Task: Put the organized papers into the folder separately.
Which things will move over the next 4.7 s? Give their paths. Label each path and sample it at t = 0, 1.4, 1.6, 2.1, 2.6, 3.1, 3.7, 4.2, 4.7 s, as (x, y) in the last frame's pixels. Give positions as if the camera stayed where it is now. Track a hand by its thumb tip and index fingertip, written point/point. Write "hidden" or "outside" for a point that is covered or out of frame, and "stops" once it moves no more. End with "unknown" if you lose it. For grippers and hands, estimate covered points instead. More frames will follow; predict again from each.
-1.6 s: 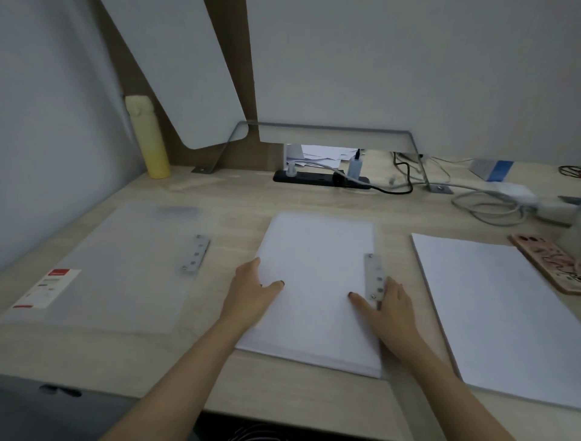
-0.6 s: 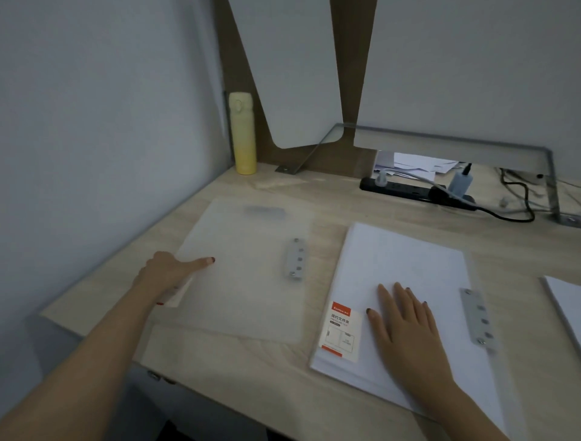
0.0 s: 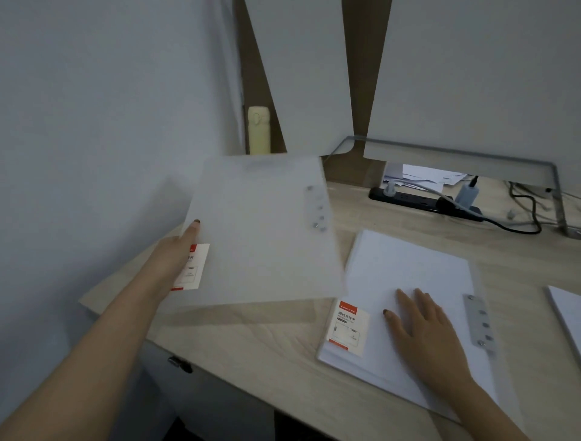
translucent folder filled with paper: (416, 316) (325, 277) (300, 273) stops
translucent folder with two metal clips: (259, 229) (515, 339) (483, 337) (492, 313) (371, 269) (370, 283) (367, 289) (373, 288) (378, 299)
left hand: (199, 221)/(196, 250) (402, 312)/(383, 268) (375, 301)/(358, 264) (428, 283)/(421, 289) (315, 193)/(331, 224) (265, 236)/(273, 243) (268, 245)/(274, 251) (281, 208)/(284, 223) (319, 217)/(308, 196)
right hand: (388, 309)/(402, 285) outside (558, 361)/(554, 332) (565, 259)/(534, 260) (345, 252)/(341, 229) (358, 284)/(360, 258) (361, 289)/(360, 259) (368, 295)/(363, 264) (362, 280)/(369, 263)

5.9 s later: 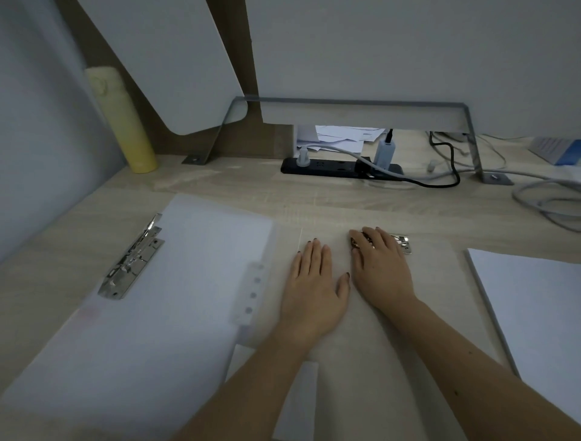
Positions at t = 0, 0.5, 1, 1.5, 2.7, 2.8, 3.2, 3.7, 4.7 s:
stack of white paper: (540, 318) (540, 318) (540, 318) outside outside stops
left hand: (343, 281)/(324, 272) (347, 268)/(326, 236) (349, 270)/(333, 240) (530, 339)/(542, 341) outside/(571, 315) outside/(570, 314) (569, 356)/(571, 331) (548, 372)/(509, 305) (561, 350)/(539, 359)
right hand: (356, 249)/(353, 244) (429, 230)/(428, 214) (563, 310)/(533, 300) (574, 345)/(554, 334) outside/(560, 330) outside/(561, 329) outside outside outside

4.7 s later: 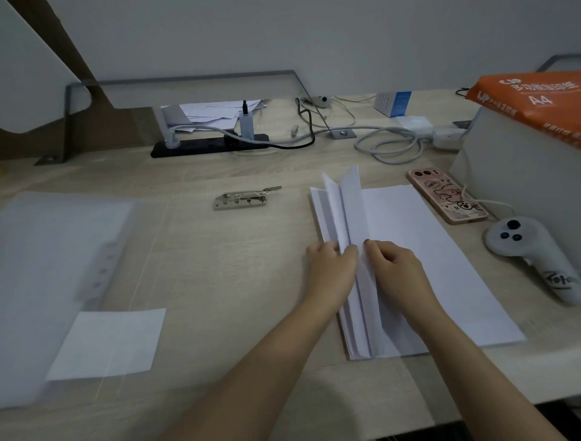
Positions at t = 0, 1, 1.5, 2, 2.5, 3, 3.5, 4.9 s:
stack of white paper: (416, 262) (321, 250) (242, 294) (244, 284) (245, 276) (244, 277) (244, 275) (231, 281)
left hand: (351, 248)/(346, 260) (253, 247)/(256, 229) (175, 285)/(175, 283) (155, 268)/(158, 276) (157, 264)/(159, 271) (160, 270)/(157, 272) (159, 270)/(158, 272) (193, 273)/(188, 231)
right hand: (370, 239)/(373, 267) (388, 221)/(372, 224) (296, 264)/(292, 272) (300, 249)/(293, 255) (297, 244)/(290, 253) (295, 237)/(297, 233) (294, 236)/(300, 230) (235, 186)/(224, 168)

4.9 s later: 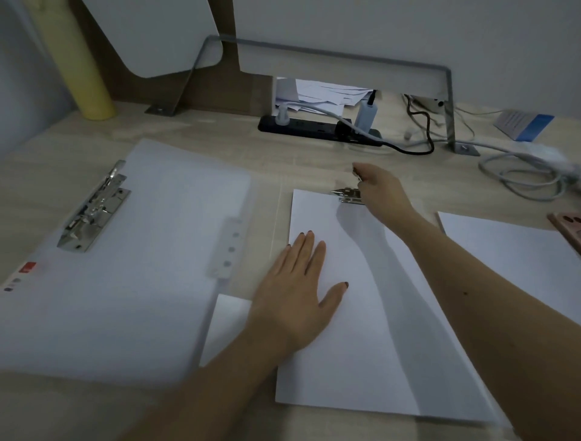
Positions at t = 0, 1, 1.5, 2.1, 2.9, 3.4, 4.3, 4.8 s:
translucent folder with two metal clips: (254, 273) (254, 273) (254, 273) (254, 273) (254, 273) (254, 273) (274, 299) (267, 290)
stack of white paper: (368, 296) (360, 295) (375, 278) stops
stack of white paper: (522, 273) (522, 273) (514, 317) (509, 313) (409, 226) (231, 240) (214, 255) (213, 256)
left hand: (344, 282)/(323, 226) (342, 280)/(320, 227) (512, 333)/(482, 278) (538, 363)/(487, 291) (362, 219)/(367, 206) (50, 187)/(61, 174) (91, 179)/(111, 184) (64, 190)/(89, 208)
right hand: (366, 185)/(353, 162) (362, 204)/(362, 177) outside outside (525, 241)/(504, 231) (277, 254)/(273, 243) (243, 255)/(236, 243) (241, 255)/(239, 240)

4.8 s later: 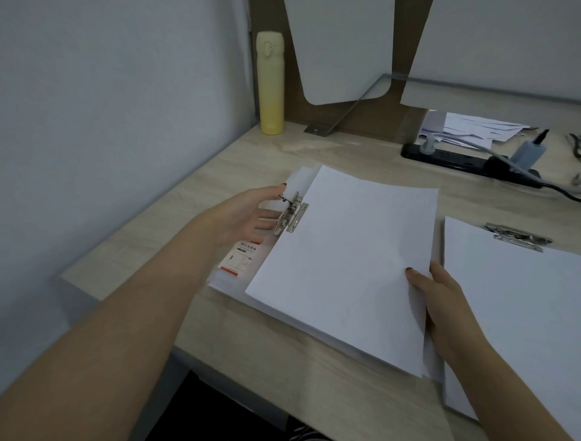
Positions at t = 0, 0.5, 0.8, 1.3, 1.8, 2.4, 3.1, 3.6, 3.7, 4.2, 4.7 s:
translucent folder with two metal clips: (436, 305) (436, 303) (436, 303) (436, 299) (437, 288) (514, 294) (529, 312) (362, 240) (339, 239) (317, 251) (315, 226)
stack of white paper: (352, 262) (355, 263) (357, 260) (355, 264) (362, 257) outside hidden hidden hidden hidden hidden
left hand: (287, 188)/(291, 204) (289, 180)/(285, 237) (293, 208)/(288, 236) (286, 228)/(285, 238) (290, 207)/(301, 220) (532, 232)/(537, 232) (493, 295)/(473, 297) (318, 202)/(301, 213) (291, 203)/(276, 218) (267, 277)/(256, 225) (250, 275)/(258, 201)
right hand: (406, 268)/(401, 254) (408, 270)/(401, 254) (408, 270)/(402, 254) (408, 269)/(402, 261) (401, 276)/(402, 279) outside outside (443, 274)/(433, 256) (406, 267)/(398, 253) (346, 311)/(379, 264) (323, 307)/(357, 243)

